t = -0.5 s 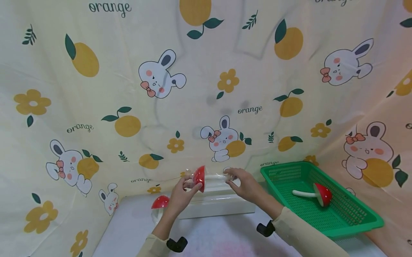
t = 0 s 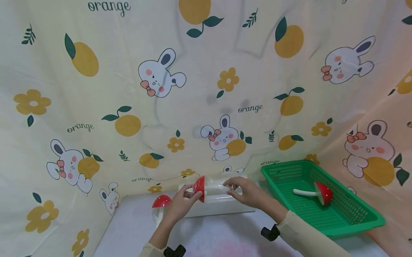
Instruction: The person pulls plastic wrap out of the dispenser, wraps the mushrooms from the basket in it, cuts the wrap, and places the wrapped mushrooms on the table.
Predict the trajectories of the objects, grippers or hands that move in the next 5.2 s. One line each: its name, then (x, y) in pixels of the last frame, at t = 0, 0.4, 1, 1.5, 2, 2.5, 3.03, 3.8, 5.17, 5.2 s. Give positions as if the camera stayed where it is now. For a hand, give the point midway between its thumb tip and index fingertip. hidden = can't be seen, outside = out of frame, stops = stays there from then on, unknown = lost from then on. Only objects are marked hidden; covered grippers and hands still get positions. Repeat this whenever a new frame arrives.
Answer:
red-capped toy mushroom: (203, 188) (202, 199) (205, 212) (206, 213) (210, 214) (210, 215) (210, 217) (205, 212) stops
clear plastic wrap sheet: (214, 189) (214, 201) (217, 212) (217, 215) (219, 216) (220, 217) (222, 216) (221, 215) (229, 216) (229, 216)
left hand: (201, 189) (203, 203) (207, 213) (208, 217) (210, 220) (209, 220) (206, 212) (213, 197) (244, 193) (245, 193)
right hand: (229, 190) (230, 204) (232, 217) (233, 218) (233, 224) (236, 222) (246, 212) (252, 194) stops

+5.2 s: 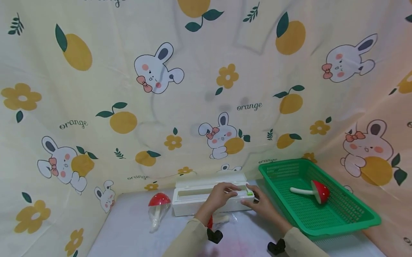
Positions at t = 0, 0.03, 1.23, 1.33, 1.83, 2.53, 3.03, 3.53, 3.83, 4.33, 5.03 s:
green sliding cutter tab: (250, 193) (250, 193) (250, 193) (250, 193) (250, 193) (250, 194) (249, 194) (241, 195) (239, 195) (230, 197) (214, 198)
left hand: (242, 192) (243, 192) (250, 192) (251, 192) (252, 192) (252, 193) (249, 194) (243, 195) (241, 196) (231, 197) (217, 199)

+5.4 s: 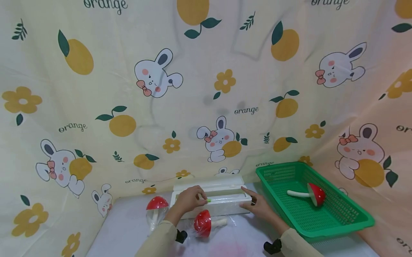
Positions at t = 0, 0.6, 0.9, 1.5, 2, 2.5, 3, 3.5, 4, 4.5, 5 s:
green sliding cutter tab: (209, 201) (185, 204) (178, 204) stops
left hand: (210, 202) (188, 204) (180, 204) (178, 205) (180, 203) (188, 206) (191, 208) (198, 219) (204, 227) (204, 222) (203, 218)
right hand: (245, 195) (245, 195) (245, 195) (245, 195) (245, 195) (245, 198) (244, 205) (238, 221) (235, 226) (234, 222) (226, 225)

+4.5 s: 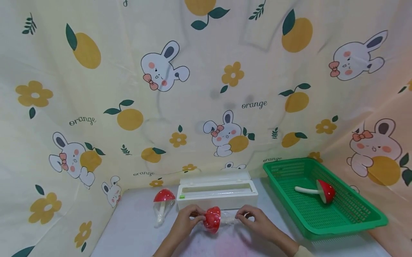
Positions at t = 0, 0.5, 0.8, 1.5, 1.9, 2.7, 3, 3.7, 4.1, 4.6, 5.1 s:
left hand: (210, 216) (209, 212) (208, 209) (208, 210) (208, 211) (209, 213) (207, 213) (204, 208) stops
right hand: (240, 217) (232, 219) (232, 220) (234, 217) (231, 218) (234, 216) (234, 213) (230, 216) (232, 216) (232, 217) (235, 219)

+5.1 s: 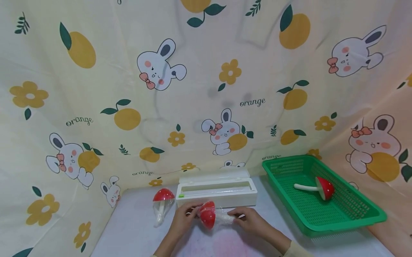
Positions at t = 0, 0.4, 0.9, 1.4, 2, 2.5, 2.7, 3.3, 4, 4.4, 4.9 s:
red-capped toy mushroom: (210, 216) (213, 215) (211, 219) (212, 211) (209, 198) (204, 197) (203, 197) (183, 189) (155, 187) (144, 189) (143, 194)
clear plastic wrap sheet: (218, 217) (219, 217) (218, 222) (215, 216) (212, 204) (206, 203) (205, 202) (185, 196) (156, 194) (145, 195) (143, 201)
left hand: (206, 206) (205, 208) (204, 211) (203, 198) (205, 201) (211, 205) (209, 204) (189, 197) (159, 194) (148, 197) (145, 201)
right hand: (234, 217) (235, 217) (231, 224) (229, 225) (224, 215) (217, 216) (215, 216) (231, 200) (245, 185) stops

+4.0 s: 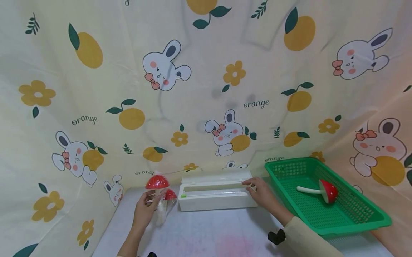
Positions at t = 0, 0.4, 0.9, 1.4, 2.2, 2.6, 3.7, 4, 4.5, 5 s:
red-capped toy mushroom: (158, 186) (147, 188) (145, 194) (144, 197) (144, 196) (142, 200) stops
clear plastic wrap sheet: (159, 193) (148, 194) (146, 200) (145, 203) (146, 201) (142, 207) stops
left hand: (162, 193) (150, 196) (147, 201) (146, 206) (147, 198) (174, 191) (203, 191) (200, 192) (195, 191) (194, 187)

